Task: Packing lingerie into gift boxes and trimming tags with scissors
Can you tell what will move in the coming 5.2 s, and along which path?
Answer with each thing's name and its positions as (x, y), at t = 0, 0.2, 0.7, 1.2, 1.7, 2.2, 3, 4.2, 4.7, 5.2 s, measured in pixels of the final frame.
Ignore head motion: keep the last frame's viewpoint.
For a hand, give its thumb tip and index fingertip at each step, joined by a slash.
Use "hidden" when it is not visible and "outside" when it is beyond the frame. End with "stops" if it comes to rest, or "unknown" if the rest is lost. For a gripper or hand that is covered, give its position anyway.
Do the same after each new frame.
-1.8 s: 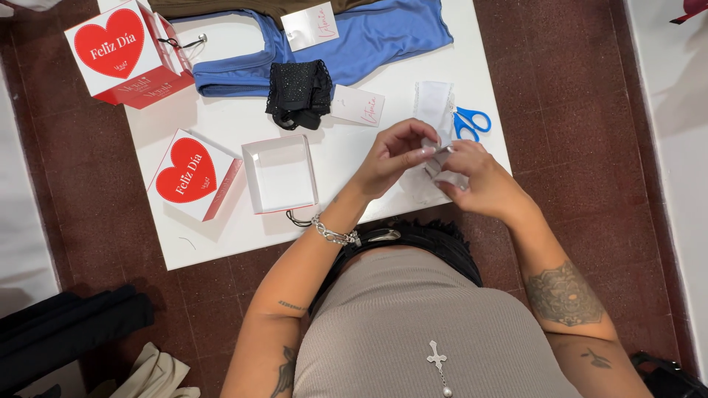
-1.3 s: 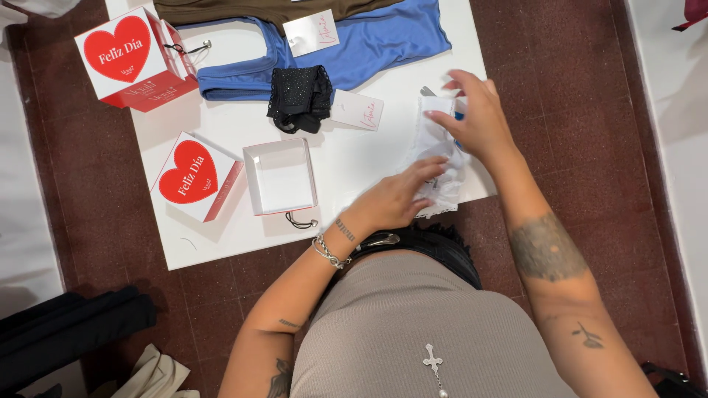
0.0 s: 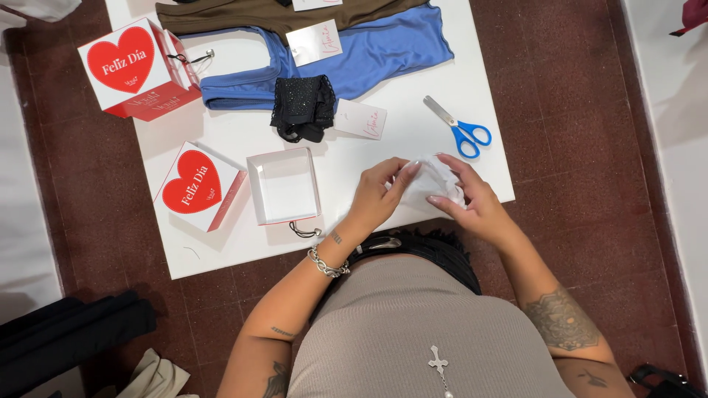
white lace panties: (430, 184) (417, 191) (352, 181) (344, 189) (302, 202) (278, 179) (303, 185) (273, 190) hidden hidden
black sparkly lace panties: (303, 107) (303, 107) (303, 107) (303, 107) (303, 107) (303, 107) (303, 107) (278, 139) (252, 172) (272, 178)
gift box drawer tray: (284, 186) (284, 186) (284, 186) (284, 186) (284, 186) (284, 186) (288, 187) (276, 220) stops
left hand: (417, 168)/(417, 173) (401, 157)/(404, 166) (342, 191)/(322, 176) (323, 213)/(321, 189) (327, 215)/(291, 190) (294, 188)/(269, 176) (303, 194)/(288, 177) (261, 194)/(259, 176) (232, 184)/(229, 170) (237, 197)/(229, 182)
right hand: (434, 201)/(439, 160) (432, 183)/(420, 163) (367, 185)/(371, 145) (360, 159)/(353, 168) (307, 182)/(300, 169) (290, 163)/(274, 161) (300, 161)/(286, 151) (284, 147)/(282, 148) (277, 185)/(273, 156) (288, 183)/(296, 162)

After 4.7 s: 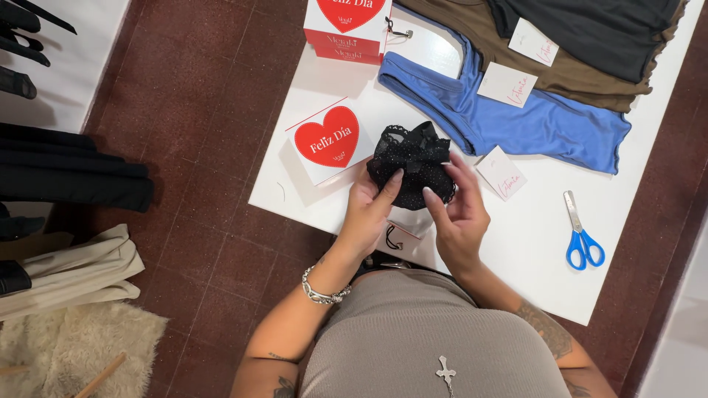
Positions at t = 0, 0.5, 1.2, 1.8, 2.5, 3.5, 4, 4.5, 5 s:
white lace panties: (412, 193) (412, 193) (412, 193) (412, 193) (412, 193) (412, 193) (412, 193) (412, 193) (434, 203)
black sparkly lace panties: (412, 166) (412, 178) (404, 180) (414, 181) (417, 181) (407, 194) (409, 196) (431, 193) (486, 195)
gift box drawer tray: (407, 219) (407, 219) (407, 219) (413, 189) (415, 191) (407, 196) (408, 199) (421, 199) (433, 208)
left hand: (399, 168)/(398, 152) (381, 177)/(380, 159) (406, 192)/(391, 164) (414, 198)/(408, 171) (406, 197)/(399, 172) (401, 206)/(382, 186) (406, 218)/(388, 162) (413, 236)/(390, 170) (419, 228)/(419, 182)
right hand: (430, 192)/(447, 167) (426, 192)/(444, 178) (417, 199)/(419, 194) (412, 208)/(422, 201) (414, 208)/(424, 203) (418, 207)/(424, 199) (404, 208)/(405, 163) (430, 205)/(436, 167) (479, 197)/(498, 172)

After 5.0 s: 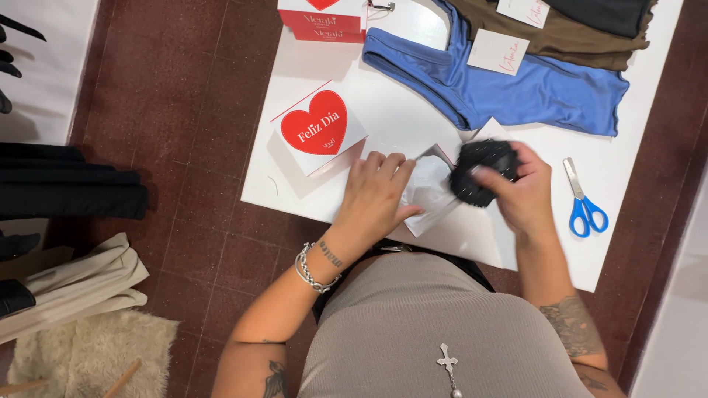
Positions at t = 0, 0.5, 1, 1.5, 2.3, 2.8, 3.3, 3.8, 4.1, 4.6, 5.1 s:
white lace panties: (429, 185) (441, 182) (443, 187) (428, 172) (428, 172) (428, 172) (428, 172) (448, 150) (454, 150) (481, 151) (481, 151)
black sparkly lace panties: (482, 171) (499, 189) (497, 194) (487, 203) (435, 199) (432, 185) (433, 186) (431, 188) (431, 191) (445, 189) (443, 192)
gift box drawer tray: (429, 190) (437, 191) (431, 197) (428, 195) (440, 184) (438, 187) (443, 183) (444, 181) (447, 181) (455, 179) (454, 177)
left hand: (417, 212)/(413, 165) (408, 197)/(422, 183) (415, 170)/(432, 162) (397, 225)/(404, 170) (418, 225)/(408, 145) (417, 209)/(403, 189) (422, 202)/(411, 193) (425, 198)/(410, 172) (432, 200)/(435, 172) (436, 189)/(445, 171) (434, 196)/(436, 179)
right hand: (475, 174)/(494, 147) (503, 187)/(494, 169) (502, 191)/(492, 174) (479, 204)/(487, 182) (432, 206)/(435, 185) (423, 188)/(444, 158) (440, 182)/(447, 167) (438, 175)/(442, 167) (439, 174)/(442, 162) (460, 196)/(481, 184) (451, 195)/(458, 183)

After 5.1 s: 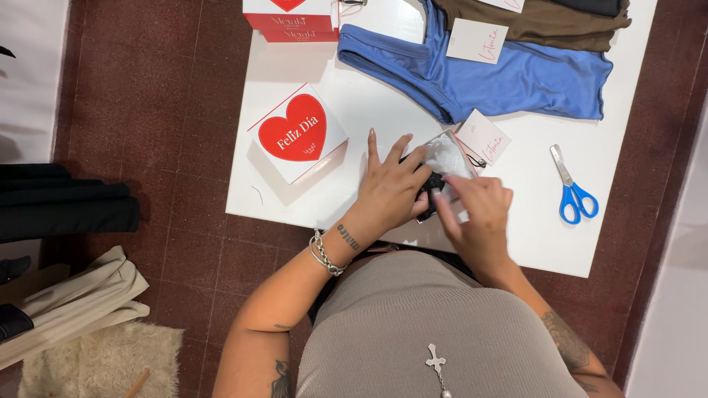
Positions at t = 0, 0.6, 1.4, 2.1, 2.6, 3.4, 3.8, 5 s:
white lace panties: (448, 158) (448, 158) (448, 158) (448, 158) (448, 158) (391, 198) (350, 201) (337, 190)
black sparkly lace panties: (430, 190) (426, 192) (421, 185) (417, 181) (414, 172) (399, 144) (371, 143) (357, 176)
gift box drawer tray: (440, 174) (440, 174) (439, 173) (432, 182) (427, 181) (408, 149) (381, 148) (371, 174)
Feliz Día heart box sleeve: (297, 132) (297, 132) (297, 132) (297, 132) (297, 132) (298, 149) (303, 167) (314, 171)
left hand: (422, 194)/(422, 176) (420, 198)/(436, 154) (406, 192)/(403, 186) (396, 206)/(399, 184) (443, 211)/(442, 196) (305, 202)/(252, 125) (290, 224)/(272, 137) (309, 222)/(298, 135)
right hand: (438, 193)/(444, 180) (434, 183)/(439, 186) (423, 208)/(414, 173) (440, 222)/(448, 154) (436, 167)/(447, 150) (402, 191)/(416, 115) (381, 185)/(385, 113) (349, 216)/(345, 174)

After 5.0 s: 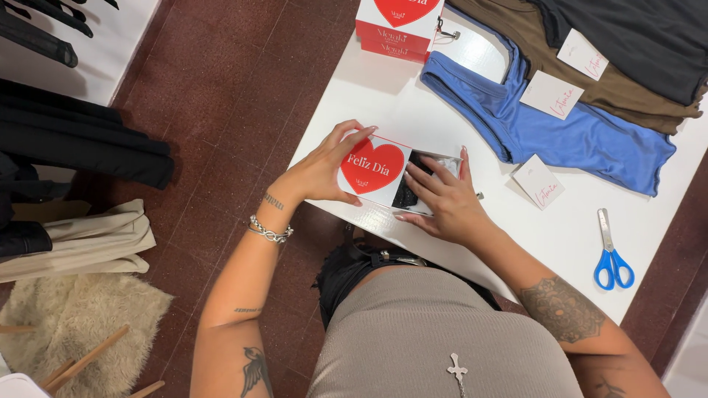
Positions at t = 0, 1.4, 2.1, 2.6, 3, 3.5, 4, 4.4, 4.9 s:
white lace panties: (446, 169) (418, 163) hidden hidden hidden hidden hidden hidden hidden
gift box drawer tray: (427, 184) (413, 178) (415, 181) hidden hidden hidden hidden hidden hidden
Feliz Día heart box sleeve: (373, 168) (374, 166) (380, 170) (380, 167) (471, 12) hidden hidden hidden hidden
Feliz Día heart box sleeve: (400, 10) (400, 10) (400, 10) (400, 10) (400, 10) (400, 10) (400, 10) (391, 17) (433, 194)
left hand: (359, 211)/(376, 130) (361, 209)/(377, 129) (368, 212)/(384, 135) (366, 208)/(385, 131) (355, 173)/(314, 98) (268, 202)/(270, 201) (289, 177)/(271, 165) (317, 166)/(262, 116) (402, 224)/(459, 166)
right hand: (396, 217)/(403, 177) (391, 216)/(388, 182) (394, 211)/(418, 150) (391, 224)/(419, 142) (466, 96)/outside unknown

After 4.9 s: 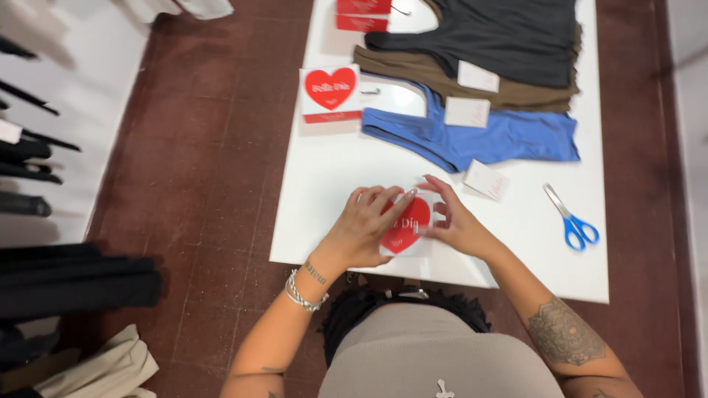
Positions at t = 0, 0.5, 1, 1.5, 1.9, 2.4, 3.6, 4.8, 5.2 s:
Feliz Día heart box sleeve: (400, 223) (368, 212) (335, 193) stops
gift box drawer tray: hidden (438, 222) (460, 221) (458, 221) (458, 221) (413, 195) stops
white lace panties: hidden (427, 218) (450, 216) (449, 216) (583, 191) (526, 216) (607, 226) (526, 232) (531, 231)
black sparkly lace panties: hidden (453, 225) (417, 193) stops
left hand: (385, 259)/(410, 194) (361, 250)/(381, 187) (403, 235)/(402, 176) (439, 240)/(427, 194) (430, 226)/(432, 186) (509, 236)/(515, 205) (549, 198)/(538, 180) (452, 246)/(472, 240) (439, 263)/(440, 232)
right hand: (418, 237)/(426, 181) (477, 225)/(473, 239) (504, 219)/(509, 215) (448, 228)/(469, 203) (583, 206)/(589, 176) (521, 232)/(540, 226) (626, 259)/(629, 254) (605, 304)/(597, 285) (589, 307)/(601, 282)

